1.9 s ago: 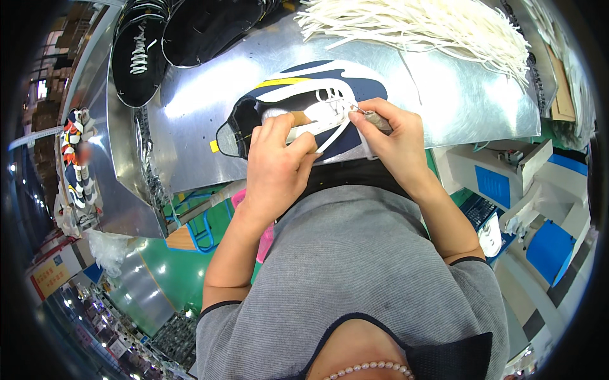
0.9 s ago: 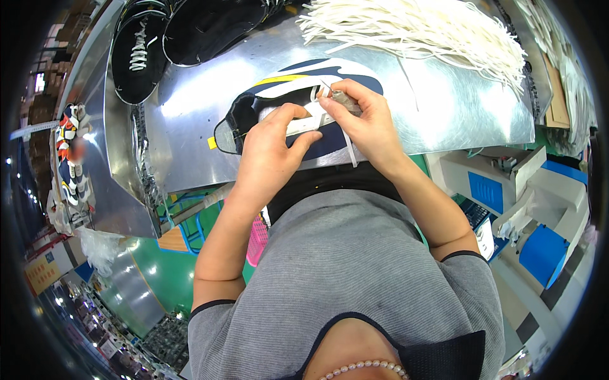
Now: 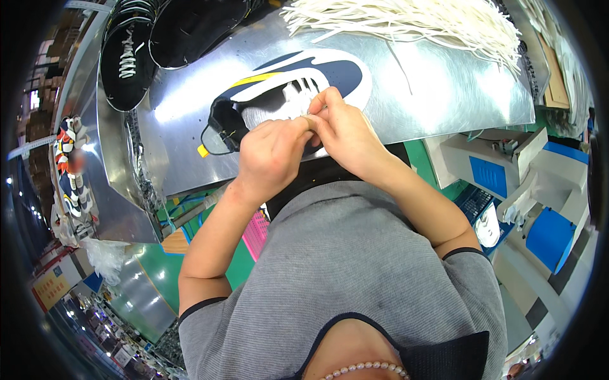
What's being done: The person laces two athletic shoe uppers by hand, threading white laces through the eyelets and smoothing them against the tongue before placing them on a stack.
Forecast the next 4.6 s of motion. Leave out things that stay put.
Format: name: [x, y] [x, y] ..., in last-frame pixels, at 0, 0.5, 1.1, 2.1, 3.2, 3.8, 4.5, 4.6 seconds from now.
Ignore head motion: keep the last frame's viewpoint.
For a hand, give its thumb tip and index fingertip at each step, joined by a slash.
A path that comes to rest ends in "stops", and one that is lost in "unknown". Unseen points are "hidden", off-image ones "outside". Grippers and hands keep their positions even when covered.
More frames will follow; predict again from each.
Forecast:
navy and white shoe upper: [290, 100] [292, 109] [289, 115] [300, 122] [306, 117] [315, 114] [309, 111] [312, 109]
white shoelace: [306, 95] [322, 151] [316, 146] [332, 128] [328, 120] [332, 111] [329, 107] [330, 104]
lacing hook tool: [320, 110] [312, 122] [322, 116] [339, 81] hidden hidden [363, 69] [366, 67]
left hand: [307, 135]/[305, 124] [305, 149]/[308, 144] [305, 155]/[305, 149] [319, 112]/[294, 94] [300, 117]/[287, 93] [325, 107]/[278, 55] [305, 110]/[282, 75] [307, 112]/[278, 75]
right hand: [308, 118]/[317, 111] [315, 129]/[301, 110] [308, 127]/[302, 116] [315, 94]/[313, 84] [362, 88]/[362, 82] [345, 74]/[344, 72] [341, 67]/[343, 58] [343, 68]/[345, 58]

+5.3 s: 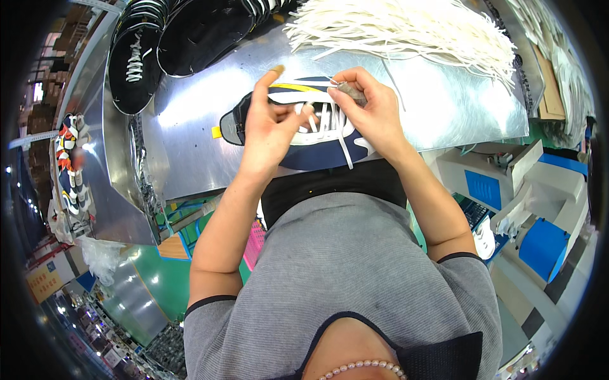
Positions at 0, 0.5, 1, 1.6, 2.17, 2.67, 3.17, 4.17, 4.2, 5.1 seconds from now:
navy and white shoe upper: [304, 123] [303, 128] [304, 122] [284, 76] [302, 104] [303, 108] [308, 106] [303, 110] [301, 110] [306, 128]
white shoelace: [324, 118] [322, 129] [326, 122] [303, 79] [331, 119] [329, 106] [335, 105] [330, 134] [328, 136] [330, 131]
lacing hook tool: [350, 91] [344, 90] [368, 115] [363, 130] [358, 145] [352, 100] [365, 135] [402, 106] [363, 117] [371, 95]
left hand: [309, 112]/[279, 75] [298, 140]/[290, 101] [314, 148]/[301, 139] [298, 111]/[286, 104] [310, 131]/[312, 109] [322, 138]/[309, 116] [325, 130]/[308, 121] [310, 147]/[306, 142] [312, 148]/[309, 143] [320, 143]/[295, 99]
right hand: [331, 94]/[337, 84] [329, 90]/[336, 82] [347, 116]/[353, 111] [349, 173]/[349, 167] [335, 154]/[334, 148] [337, 104]/[338, 95] [351, 131]/[356, 121] [372, 122]/[367, 100] [350, 130]/[339, 107] [343, 110]/[341, 96]

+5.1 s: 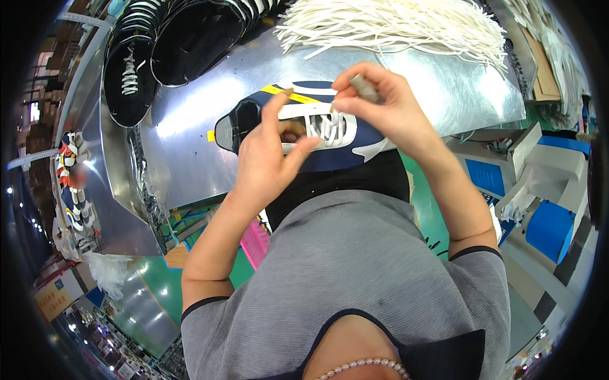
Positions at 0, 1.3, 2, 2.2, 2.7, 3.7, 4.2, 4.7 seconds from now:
navy and white shoe upper: [303, 126] [303, 122] [301, 119] [300, 119] [308, 112] [301, 114] [307, 109] [301, 108]
white shoelace: [326, 127] [318, 130] [324, 121] [321, 120] [322, 113] [320, 104] [325, 108] [315, 105]
lacing hook tool: [364, 88] hidden [350, 96] [351, 103] [347, 108] [340, 117] hidden hidden
left hand: [317, 140]/[289, 98] [302, 118]/[288, 91] [308, 115]/[280, 78] [309, 123]/[287, 83] [305, 90]/[294, 76] [310, 139]/[296, 129] [313, 143]/[301, 129] [312, 154]/[312, 138]
right hand: [337, 106]/[335, 91] [326, 116]/[328, 101] [339, 101]/[339, 90] [333, 112]/[329, 97] [323, 186]/[317, 181] [319, 120]/[322, 116] [331, 138]/[339, 138] [316, 135]/[323, 128]

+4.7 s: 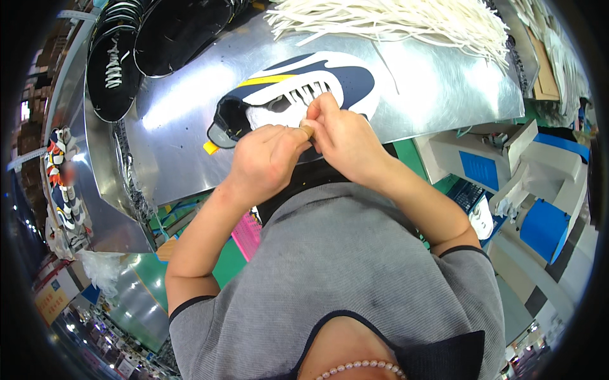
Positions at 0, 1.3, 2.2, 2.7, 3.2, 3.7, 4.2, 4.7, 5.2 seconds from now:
navy and white shoe upper: [293, 98] [287, 115] [291, 105] [249, 138] [118, 78] [124, 66] [111, 64] stops
navy and white shoe upper: [183, 34] [183, 34] [183, 34] [183, 34] [183, 34] [183, 34] [172, 39] [189, 55] [235, 126]
white shoelace: [308, 95] [314, 113] [322, 102] [280, 127] [125, 89] [125, 67] [109, 64] stops
white shoelace: hidden hidden hidden hidden [383, 52] [383, 52] [377, 58] [370, 119] [324, 191]
lacing hook tool: hidden [326, 85] [335, 67] [295, 76] [401, 69] [397, 85] [377, 109] [332, 162] [383, 121]
left hand: [305, 147]/[305, 130] [277, 119]/[272, 85] [281, 96]/[280, 64] [213, 178]/[225, 137] [148, 31]/[122, 48] [152, 29]/[147, 24] [220, 40]/[201, 21] [243, 1]/[216, 2] [151, 168]/[165, 131]
right hand: [309, 127]/[317, 119] [302, 93]/[302, 84] [319, 74]/[322, 68] [284, 86]/[283, 85] [397, 78]/[389, 59] [394, 87]/[386, 74] [395, 83]/[384, 71] [307, 182]/[296, 172] [357, 130]/[356, 131]

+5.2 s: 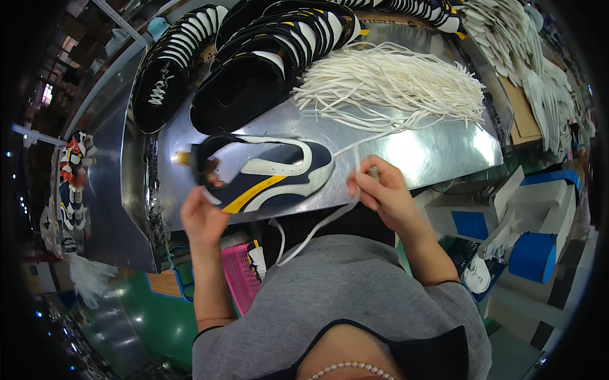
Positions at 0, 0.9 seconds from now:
navy and white shoe upper: [262, 173] [279, 155]
white shoelace: [328, 218] [312, 166]
lacing hook tool: [372, 174] [326, 147]
left hand: [190, 187]/[207, 163] [283, 131]/[307, 147]
right hand: [354, 180]/[353, 182] [308, 146]/[306, 147]

